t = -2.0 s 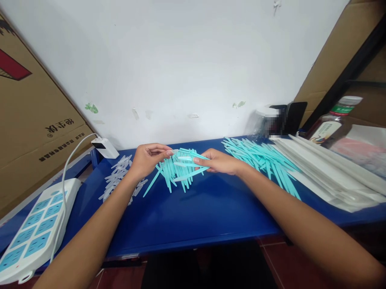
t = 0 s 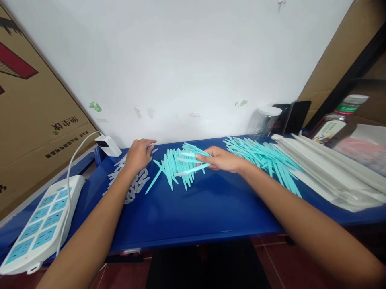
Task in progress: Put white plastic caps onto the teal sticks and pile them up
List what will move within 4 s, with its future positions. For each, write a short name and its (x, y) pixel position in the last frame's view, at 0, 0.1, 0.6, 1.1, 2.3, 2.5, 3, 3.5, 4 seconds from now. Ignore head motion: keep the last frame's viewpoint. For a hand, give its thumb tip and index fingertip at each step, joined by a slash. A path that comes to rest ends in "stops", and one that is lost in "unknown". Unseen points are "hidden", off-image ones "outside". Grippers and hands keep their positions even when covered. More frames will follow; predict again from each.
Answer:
left hand: (155, 146)/(158, 143) (154, 149)/(158, 145) (154, 155)/(157, 152) (153, 159)/(153, 156) (175, 146)/(171, 149) (174, 146)/(170, 148) (174, 147)/(170, 148) (177, 151)/(175, 148) (179, 155)/(178, 153)

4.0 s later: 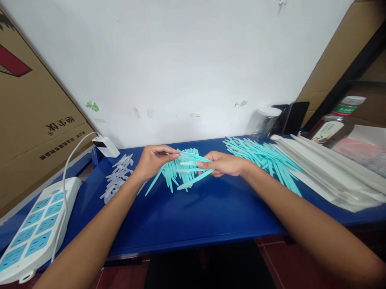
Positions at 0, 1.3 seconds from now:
left hand: (180, 156)/(178, 154) (151, 153)/(156, 147)

